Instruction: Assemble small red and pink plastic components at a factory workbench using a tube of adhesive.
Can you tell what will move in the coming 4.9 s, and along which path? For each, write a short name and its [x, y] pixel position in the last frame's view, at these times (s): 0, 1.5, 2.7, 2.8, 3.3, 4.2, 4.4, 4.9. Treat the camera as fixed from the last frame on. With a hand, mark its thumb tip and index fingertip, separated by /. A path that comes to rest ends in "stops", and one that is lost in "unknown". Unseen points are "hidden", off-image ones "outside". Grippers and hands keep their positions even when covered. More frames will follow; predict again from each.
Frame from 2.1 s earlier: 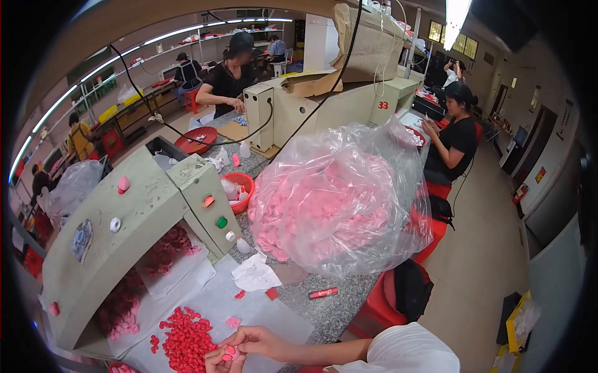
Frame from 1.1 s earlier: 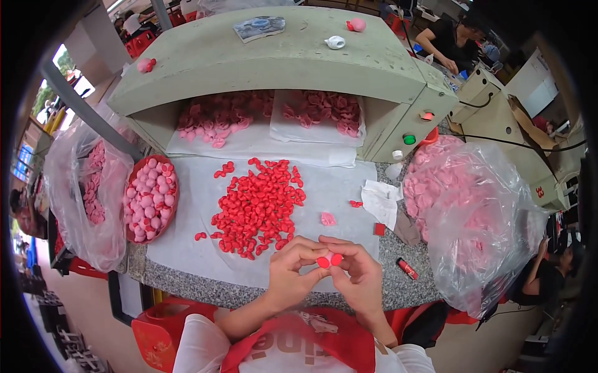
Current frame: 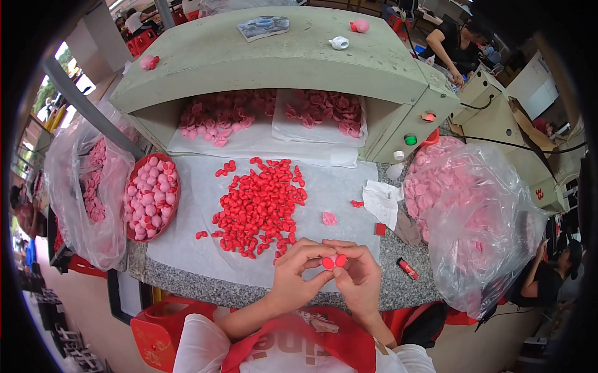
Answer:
pink toy figure with red feet: [334, 261] [331, 260] [337, 251] [337, 251] [343, 251] [328, 241] [330, 238] [348, 247]
left hand: [333, 271]/[330, 254] [330, 270]/[330, 253] [335, 263]/[335, 239] [333, 260]/[335, 237] [336, 259]/[339, 243] [325, 249]/[329, 237] [327, 250]/[330, 232] [331, 255]/[344, 239]
right hand: [332, 270]/[336, 250] [332, 269]/[329, 243] [350, 255]/[337, 236] [345, 256]/[336, 235] [340, 256]/[338, 232] [322, 250]/[323, 225] [326, 248]/[328, 221] [349, 251]/[340, 228]

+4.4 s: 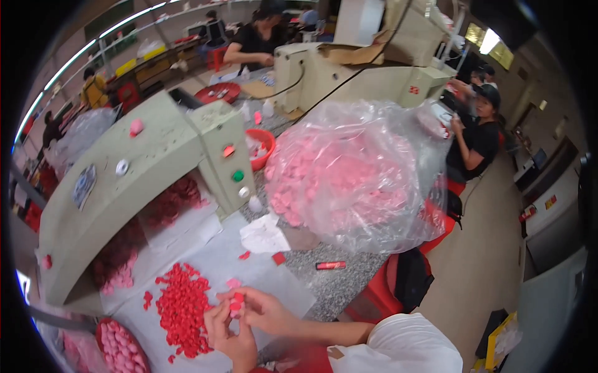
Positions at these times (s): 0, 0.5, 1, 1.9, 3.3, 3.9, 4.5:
pink toy figure with red feet: [236, 304] [256, 300] [252, 303] [253, 320] [261, 329] [259, 324] [259, 322]
left hand: [244, 313]/[230, 302] [245, 317]/[240, 302] [242, 314]/[236, 298] [251, 329]/[235, 315] [257, 331]/[246, 325] [260, 327]/[246, 320] [259, 329]/[245, 316]
right hand: [241, 312]/[225, 293] [249, 308]/[235, 293] [246, 304]/[231, 284] [249, 327]/[221, 307] [255, 332]/[224, 318] [255, 328]/[226, 313] [254, 333]/[227, 302]

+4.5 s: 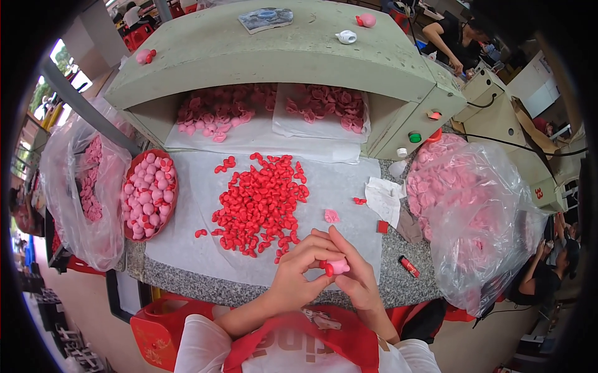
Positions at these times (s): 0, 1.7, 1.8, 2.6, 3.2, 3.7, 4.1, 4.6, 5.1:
pink toy figure with red feet: [335, 267] [324, 235] stops
small white glue bottle: [397, 169] [337, 276] [339, 281] [320, 317] [321, 340] [332, 335] [339, 333] stops
gray-brown cloth: [408, 225] [407, 220] [408, 220] [413, 224] [353, 235] stops
thin metal blade: hidden hidden hidden hidden [415, 222] [422, 235] [340, 315] stops
left hand: [335, 274]/[340, 255] [347, 249]/[358, 254] [350, 251]/[361, 257] [323, 300]/[328, 309] [325, 320]/[334, 326] [335, 313]/[345, 318] stops
right hand: [335, 276]/[332, 229] [404, 235]/[409, 229] [406, 235]/[410, 229] [410, 245]/[412, 241] [412, 236]/[414, 227] [427, 246]/[428, 240] [364, 320]/[358, 313] [355, 323]/[349, 310] [362, 319]/[354, 313]

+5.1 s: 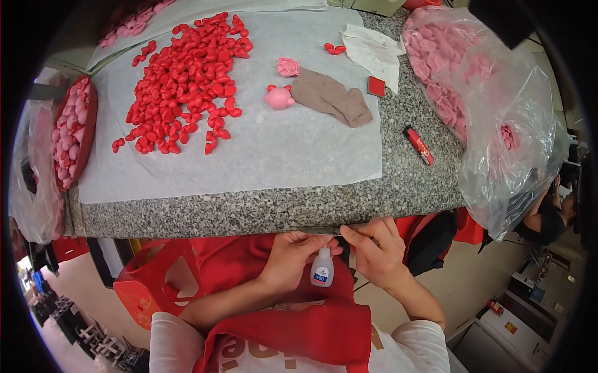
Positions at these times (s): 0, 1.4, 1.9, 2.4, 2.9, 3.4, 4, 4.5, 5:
pink toy figure with red feet: [278, 97] [278, 97] [278, 97] [278, 97] [278, 97] [285, 97] [267, 191] [259, 192] [249, 197]
small white glue bottle: [322, 268] [319, 267] [319, 267] [323, 267] [330, 231] [358, 207] [385, 208] [385, 220] [387, 225]
thin metal blade: [320, 230] [317, 229] [318, 224] [316, 227] [402, 90] stops
left hand: [323, 234]/[332, 234] [324, 234]/[329, 237] [325, 235]/[333, 236] [326, 233]/[334, 233] [321, 222]/[323, 213] [285, 116]/[292, 92] [275, 213]/[266, 167] [266, 205]/[250, 177] [259, 212]/[248, 170]
right hand: [360, 238]/[346, 228] [356, 238]/[342, 226] [357, 239]/[344, 222] [356, 235]/[342, 224] [354, 211]/[361, 165] [339, 216]/[355, 181] [379, 219]/[379, 185] [379, 233]/[388, 189] [381, 235]/[397, 196]

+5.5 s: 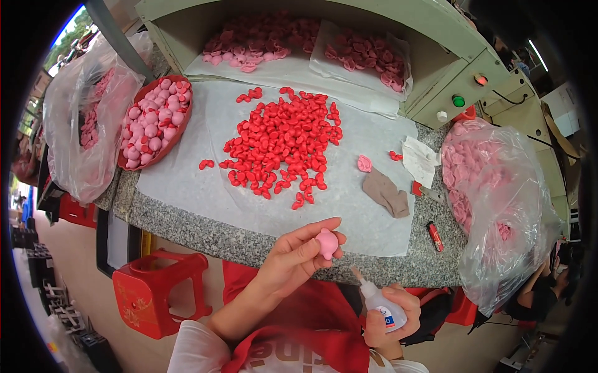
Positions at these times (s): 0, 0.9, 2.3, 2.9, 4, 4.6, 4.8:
small white glue bottle: [383, 308] [381, 307] [388, 305] [381, 305] [372, 302] stops
left hand: [316, 241]/[335, 220] [330, 255]/[327, 238] [301, 224]/[328, 227] [301, 229]/[328, 227] [311, 240]/[333, 229] [311, 240]/[332, 229] unknown
right hand: [365, 307]/[388, 290] [364, 308]/[385, 291] [370, 308]/[392, 288] [362, 306]/[386, 287] [350, 302]/[371, 285] stops

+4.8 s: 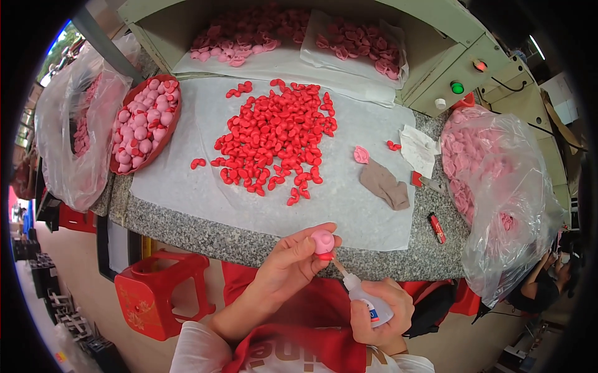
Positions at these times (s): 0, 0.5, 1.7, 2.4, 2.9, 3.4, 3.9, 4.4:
pink toy figure with red feet: [322, 243] [322, 243] [322, 245] [309, 245] [325, 241] [306, 247] [293, 242] [306, 249]
small white glue bottle: [369, 304] [369, 303] [369, 302] [442, 220] [454, 202] stops
right hand: [350, 298]/[369, 283] [350, 299]/[369, 284] [350, 298]/[369, 282] [431, 222]/[438, 209] [454, 282]/[462, 265] outside outside [412, 154]/[418, 151]

